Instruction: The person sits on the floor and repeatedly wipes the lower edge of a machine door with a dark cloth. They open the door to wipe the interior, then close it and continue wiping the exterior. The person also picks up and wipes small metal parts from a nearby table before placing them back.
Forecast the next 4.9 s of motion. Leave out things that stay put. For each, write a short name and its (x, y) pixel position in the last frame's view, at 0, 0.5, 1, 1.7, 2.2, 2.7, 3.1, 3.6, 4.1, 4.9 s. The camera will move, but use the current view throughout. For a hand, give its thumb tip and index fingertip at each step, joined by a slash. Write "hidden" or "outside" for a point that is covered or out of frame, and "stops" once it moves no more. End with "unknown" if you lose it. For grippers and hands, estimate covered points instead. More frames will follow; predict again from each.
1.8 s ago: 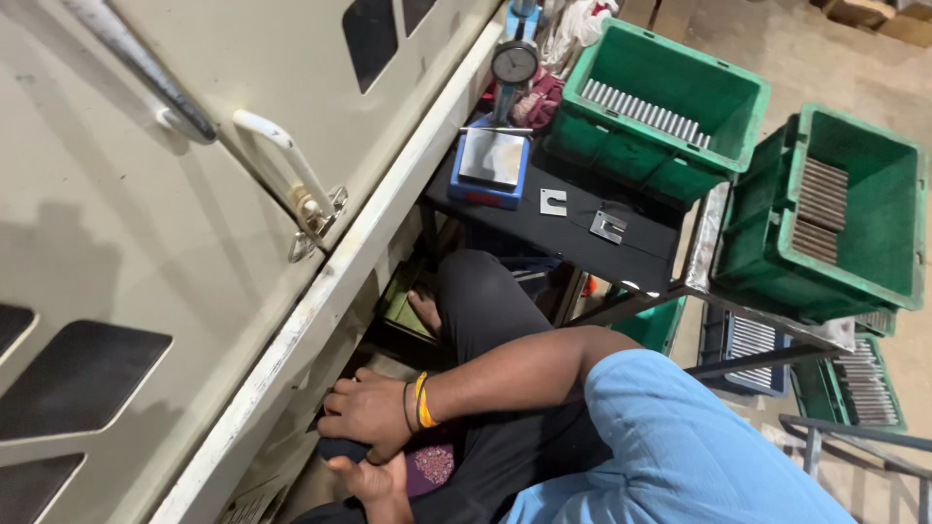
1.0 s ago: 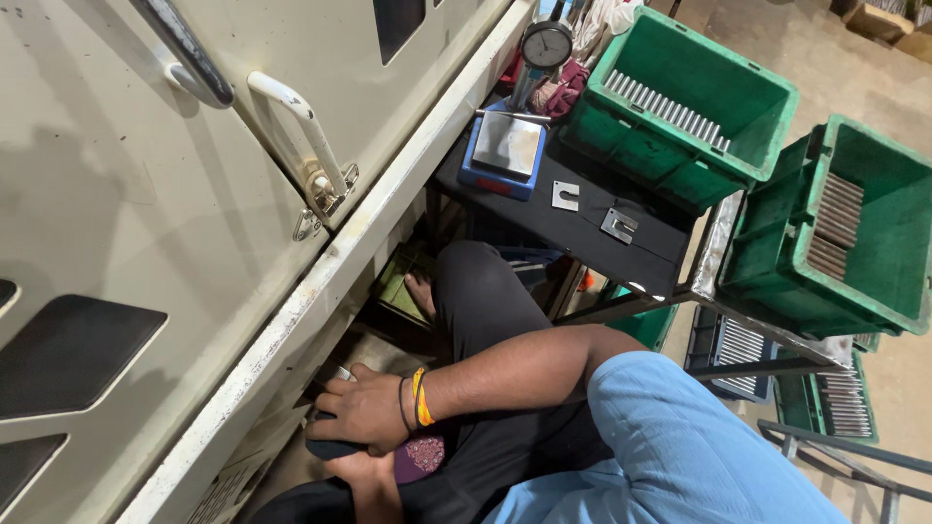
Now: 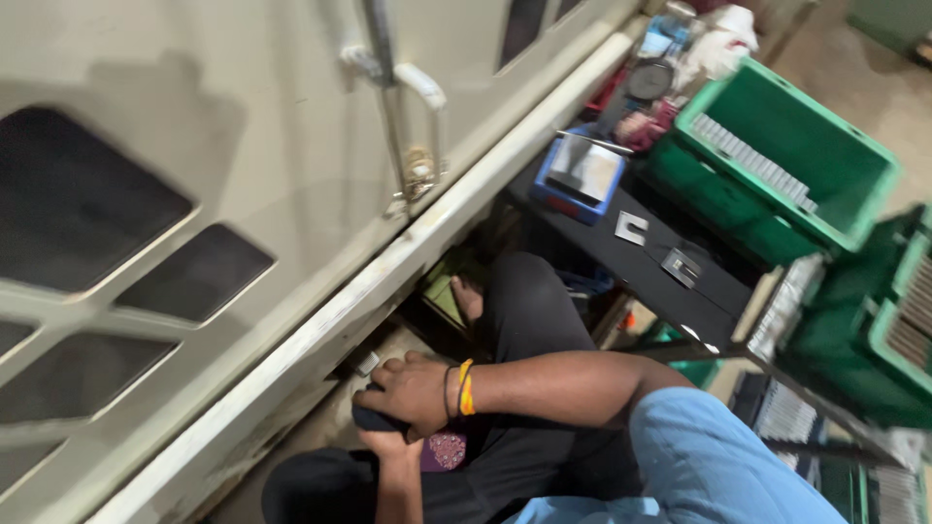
dark rolled cloth: (374, 416) (378, 445) (376, 448) (369, 453) (392, 441) (416, 433) stops
left hand: (357, 405)/(373, 376) (360, 423)/(382, 395) (359, 432)/(378, 404) (352, 438)/(370, 406) (372, 423)/(389, 399) (384, 411)/(407, 393) (382, 411)/(402, 393) (380, 411)/(401, 394) (383, 408)/(402, 389) (388, 406)/(406, 390)
right hand: (417, 441)/(356, 402) (406, 470)/(343, 430) (395, 478)/(344, 443) (390, 481)/(342, 449) (416, 472)/(351, 437) (448, 460)/(376, 415) (446, 458)/(377, 415) (441, 456)/(378, 412) stops

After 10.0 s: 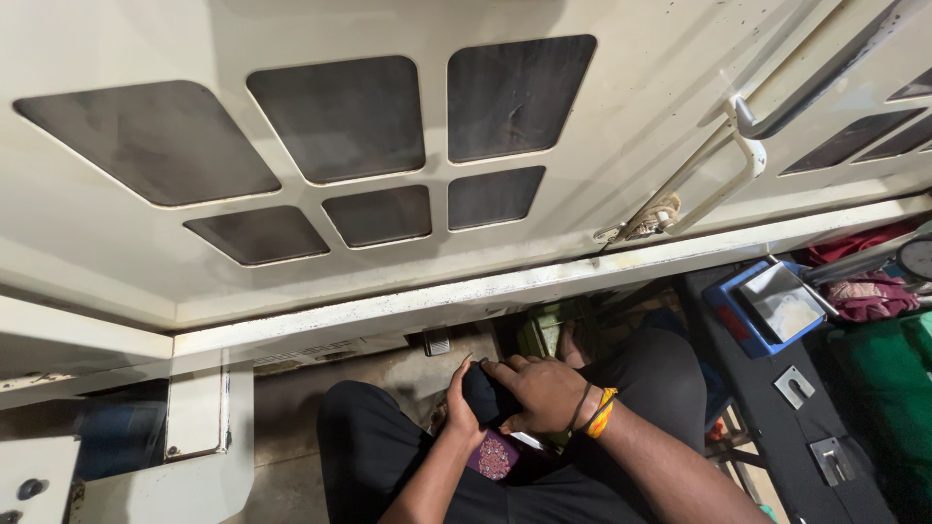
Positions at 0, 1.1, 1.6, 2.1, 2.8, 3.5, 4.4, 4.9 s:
dark rolled cloth: (488, 394) (488, 393) (487, 392) (489, 386) (486, 394) (462, 406) (473, 389) (486, 408)
left hand: (463, 362)/(487, 362) (465, 359)/(490, 357) (465, 355)/(489, 352) (466, 354)/(485, 347) (469, 358)/(502, 360) (448, 364)/(516, 359) (467, 398)/(504, 362) (480, 398)/(508, 351)
right hand: (509, 432)/(486, 359) (504, 435)/(480, 366) (503, 434)/(479, 364) (506, 427)/(486, 361) (499, 429)/(476, 364) (473, 436)/(450, 379) (487, 419)/(461, 368) (513, 418)/(474, 380)

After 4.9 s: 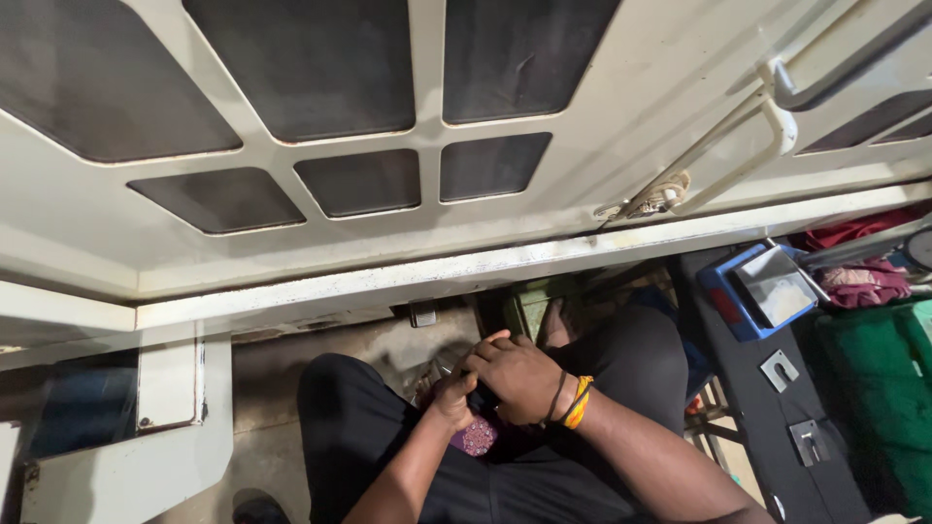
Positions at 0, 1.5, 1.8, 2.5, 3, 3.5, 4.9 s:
dark rolled cloth: (479, 393) (477, 391) (462, 369) (453, 358) (457, 361) (453, 366) (506, 326)
left hand: (475, 383)/(504, 335) (455, 366)/(493, 338) (430, 347)/(465, 324) (422, 340)/(456, 319) (438, 346)/(468, 326) (445, 348)/(462, 330) (523, 353)/(513, 289)
right hand: (507, 404)/(468, 364) (492, 415)/(460, 352) (482, 411)/(449, 339) (471, 398)/(439, 330) (469, 397)/(441, 327) (469, 407)/(435, 337) (549, 290)/(572, 246)

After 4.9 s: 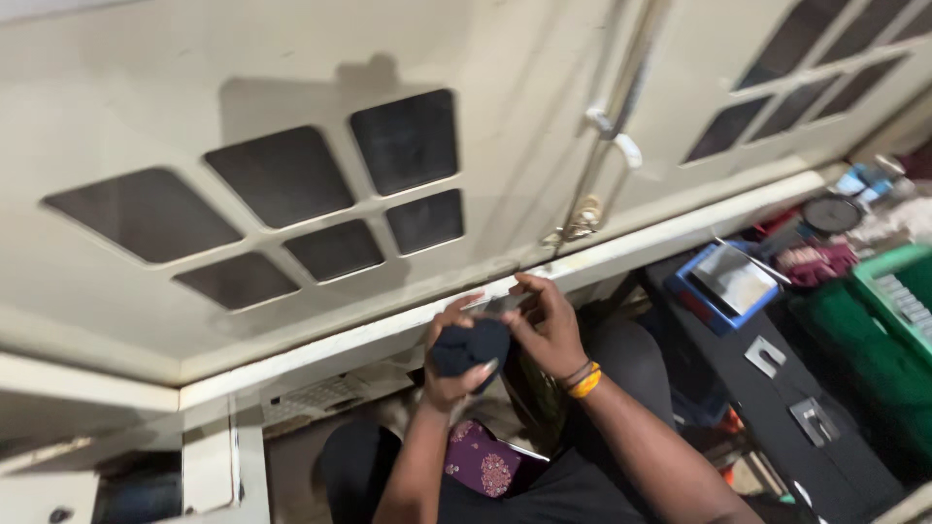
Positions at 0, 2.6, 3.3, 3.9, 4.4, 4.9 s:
dark rolled cloth: (469, 349) (277, 323) (226, 320) (234, 324) (225, 316) (254, 318)
cream sliding machine door with long handle: (269, 146) (27, 297) outside outside outside outside
unmachined metal rod: hidden hidden (375, 212) (299, 135) (326, 133) (270, 147)
shiny machined metal rod: hidden hidden (162, 144) (229, 146) (259, 146) (281, 129)
left hand: (487, 369)/(470, 319) (319, 322)/(262, 294) (264, 319)/(201, 289) (242, 303)/(209, 296) (246, 303)/(200, 286) (245, 293)/(223, 294)
right hand: (508, 317)/(517, 276) (886, 315)/(912, 312) (415, 165)/(410, 152) (314, 119)/(306, 143) (361, 109)/(324, 126) (307, 121)/(280, 125)

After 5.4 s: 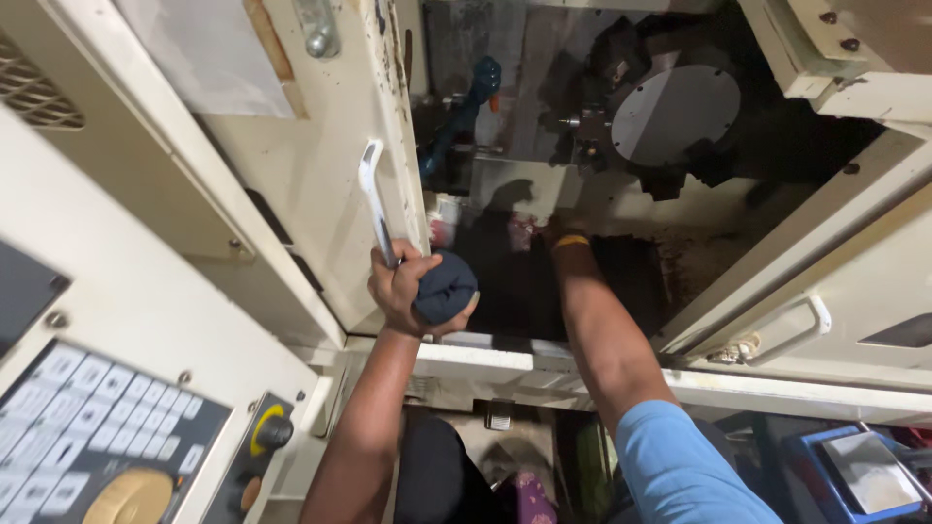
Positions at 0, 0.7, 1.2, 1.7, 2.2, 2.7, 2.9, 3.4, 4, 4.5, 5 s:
dark rolled cloth: (443, 288) (446, 270) (594, 301) (720, 332) (777, 328) (824, 323) (841, 334) (851, 337) (844, 340) (835, 333) (831, 331)
cream sliding machine door with long handle: (306, 175) (302, 195) (406, 184) (470, 176) (542, 177) (700, 195) (718, 202) (719, 203) (718, 204) (714, 203) (721, 208)
shiny machined metal rod: hidden hidden outside (382, 478) (758, 393) outside outside outside outside outside outside
left hand: (463, 288)/(434, 259) (480, 275)/(448, 245) (624, 331)/(592, 277) (735, 366)/(727, 305) (796, 353)/(795, 307) (843, 356)/(841, 309) (862, 365)/(861, 314) (878, 366)/(867, 313) (871, 370)/(863, 317) (861, 361)/(856, 310) (854, 359)/(849, 308)
right hand: (548, 183)/(536, 178) (377, 477)/(363, 438) outside/(215, 508) (390, 487)/(374, 459) (714, 400)/(721, 393) (906, 449)/(917, 445) (921, 451)/outside (897, 443)/(921, 450) (899, 432)/(920, 442) (896, 421)/(917, 434) (899, 422)/(924, 431)

